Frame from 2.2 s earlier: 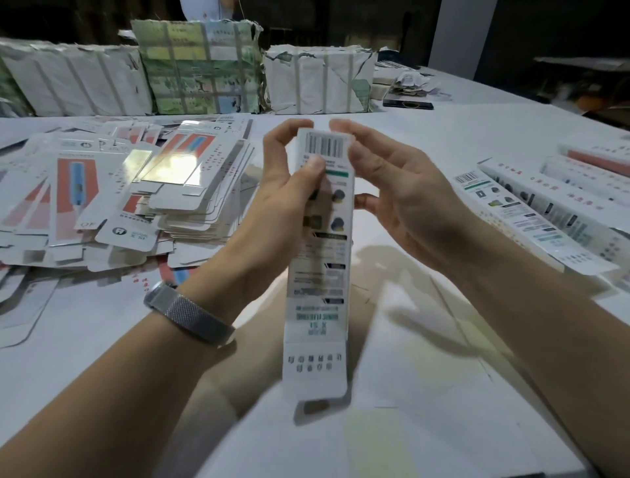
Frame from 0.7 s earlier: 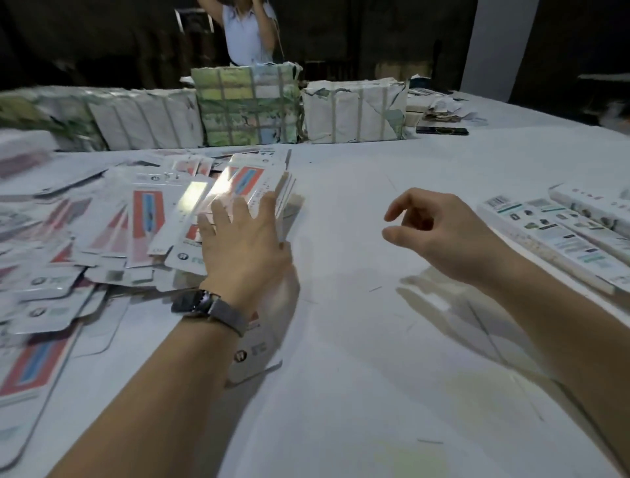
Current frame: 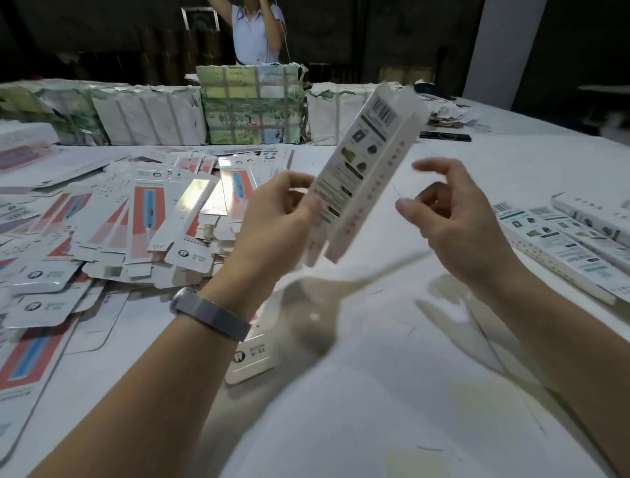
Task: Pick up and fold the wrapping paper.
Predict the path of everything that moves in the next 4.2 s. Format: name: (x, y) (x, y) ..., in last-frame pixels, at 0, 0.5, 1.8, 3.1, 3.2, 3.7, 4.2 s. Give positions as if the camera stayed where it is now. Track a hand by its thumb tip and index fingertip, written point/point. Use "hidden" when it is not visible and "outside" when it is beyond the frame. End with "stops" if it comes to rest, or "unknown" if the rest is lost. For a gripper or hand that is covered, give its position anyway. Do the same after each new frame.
white printed toothbrush carton: (356, 175) (376, 265) (389, 291) (405, 306) (406, 307) (416, 320) (417, 328)
left hand: (316, 194)/(326, 189) (395, 251)/(412, 196) (399, 223)/(419, 207) (382, 216)/(389, 186) (382, 214)/(383, 175) (417, 223)/(405, 170) (430, 248)/(407, 171)
right hand: (401, 196)/(411, 166) (395, 200)/(409, 139) (426, 171)/(452, 205) (405, 197)/(411, 145) (406, 194)/(410, 146) (413, 193)/(413, 187) (420, 192)/(418, 198)

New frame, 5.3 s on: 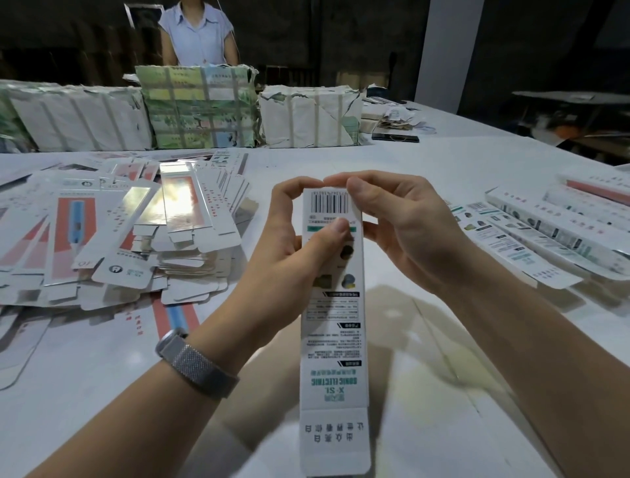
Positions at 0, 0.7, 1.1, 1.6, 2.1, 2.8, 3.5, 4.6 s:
white printed toothbrush carton: (333, 320) (353, 184) (533, 223) (503, 227) stops
white printed toothbrush carton: (192, 203) (192, 203) (192, 203) (181, 200) (333, 199) (329, 284) (307, 297) (329, 310)
left hand: (341, 222)/(326, 193) (311, 193)/(296, 156) (282, 231)/(286, 206) (238, 242)/(232, 217) (296, 213)/(292, 195) (292, 187)/(361, 207) (302, 197)/(363, 242) (313, 219)/(322, 183)
right hand: (354, 183)/(327, 186) (348, 224)/(349, 156) (475, 204)/(465, 196) (351, 231)/(343, 229) (368, 175)/(395, 141) (332, 216)/(314, 165) (342, 197)/(351, 205) (345, 182)/(355, 173)

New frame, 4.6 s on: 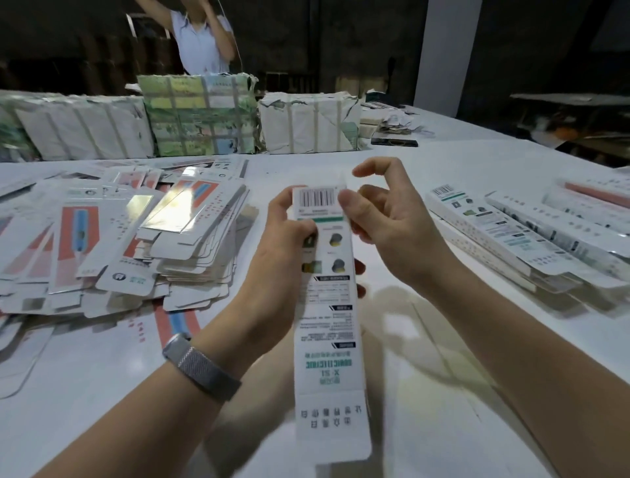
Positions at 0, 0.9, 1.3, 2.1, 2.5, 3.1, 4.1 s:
white printed toothbrush carton: (328, 315) (327, 327) (336, 334) (321, 330) (317, 332) (349, 279) (527, 222)
left hand: (312, 225)/(320, 190) (322, 221)/(303, 166) (349, 239)/(333, 179) (336, 238)/(332, 190) (329, 231)/(325, 199) (297, 201)/(281, 172) (242, 229)/(221, 192)
right hand: (342, 190)/(352, 180) (351, 203)/(338, 190) (343, 204)/(338, 210) (353, 194)/(335, 204) (355, 189)/(328, 198) (300, 262)/(312, 170) (344, 226)/(329, 212)

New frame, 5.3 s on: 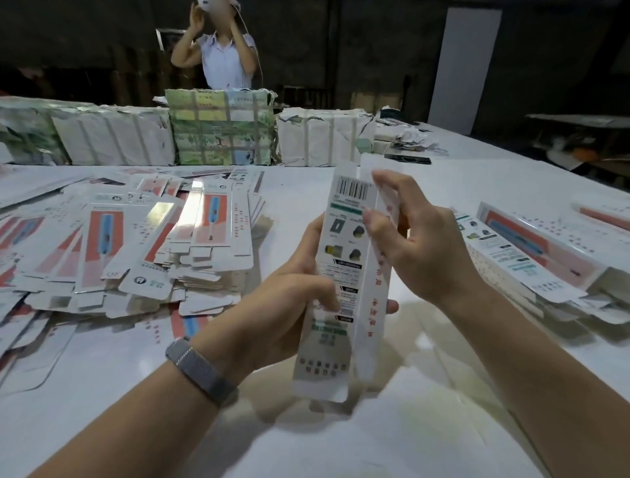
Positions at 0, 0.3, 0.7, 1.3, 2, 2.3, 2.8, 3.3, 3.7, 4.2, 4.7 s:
white printed toothbrush carton: (346, 276) (325, 290) (327, 302) (332, 331) (337, 329) (331, 329) (334, 340) (345, 353) (340, 354) (331, 349) (363, 285)
left hand: (346, 306)/(361, 210) (312, 219)/(368, 234) (370, 278)/(378, 239) (348, 270)/(345, 192) (343, 233)/(334, 204) (349, 235)/(336, 194) (353, 243)/(330, 186) (372, 266)/(343, 189) (366, 262)/(359, 206) (353, 250)/(342, 217) (321, 217)/(297, 179)
right hand: (369, 207)/(370, 171) (359, 215)/(362, 183) (366, 199)/(386, 222) (360, 205)/(387, 217) (356, 214)/(338, 211) (362, 218)/(355, 225) (364, 205)/(367, 217) (366, 217)/(361, 222) (375, 219)/(367, 225) (372, 203)/(344, 218) (314, 261)/(331, 181)

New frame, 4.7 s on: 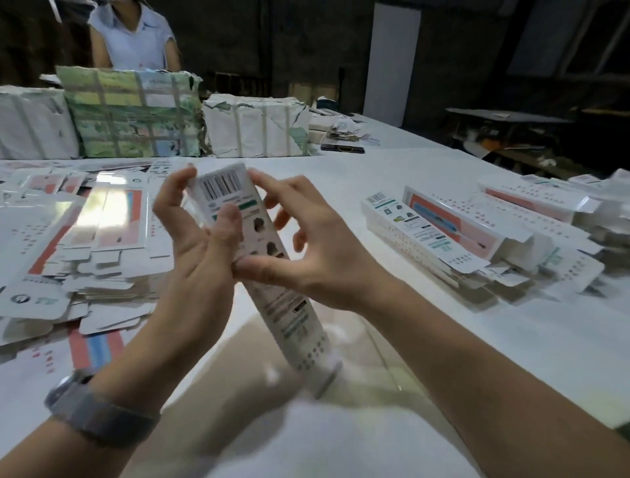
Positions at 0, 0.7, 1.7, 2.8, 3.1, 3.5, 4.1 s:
white printed toothbrush carton: (266, 276) (467, 214) (448, 228) stops
white printed toothbrush carton: (126, 219) (126, 219) (120, 208) (254, 286) (262, 293) (276, 296) (278, 296)
left hand: (237, 206)/(209, 165) (248, 229)/(262, 200) (168, 216)/(168, 210) (231, 211)/(293, 232) (251, 203)/(303, 224) (310, 229)/(321, 227) (285, 234)/(283, 209)
right hand: (238, 255)/(252, 168) (435, 207)/(428, 189) (250, 267)/(236, 256) (276, 202)/(273, 172) (280, 196)/(295, 200) (304, 189)/(337, 208) (293, 182)/(333, 197)

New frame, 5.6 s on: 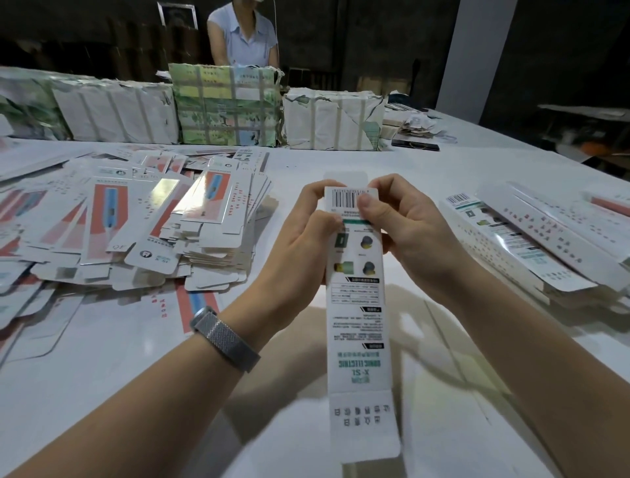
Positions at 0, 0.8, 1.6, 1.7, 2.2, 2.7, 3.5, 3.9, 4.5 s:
white printed toothbrush carton: (356, 315) (358, 332) (351, 332) (344, 328) (374, 287) (462, 170) (605, 227) (605, 227) hidden
white printed toothbrush carton: (214, 197) (214, 197) (214, 197) (214, 197) (214, 197) (214, 197) (214, 197) (234, 198) (350, 169)
left hand: (336, 216)/(351, 198) (368, 222)/(360, 186) (359, 219)/(360, 197) (350, 214)/(353, 195) (334, 193)/(320, 189) (314, 190)/(320, 178) (300, 228)/(300, 206) (281, 245)/(264, 215) (330, 236)/(328, 179)
right hand: (357, 196)/(361, 203) (368, 204)/(353, 207) (383, 193)/(370, 213) (386, 190)/(361, 207) (369, 184)/(356, 163) (444, 195)/(445, 161) (426, 166)/(425, 169) (371, 192)/(356, 205) (390, 177)/(412, 135)

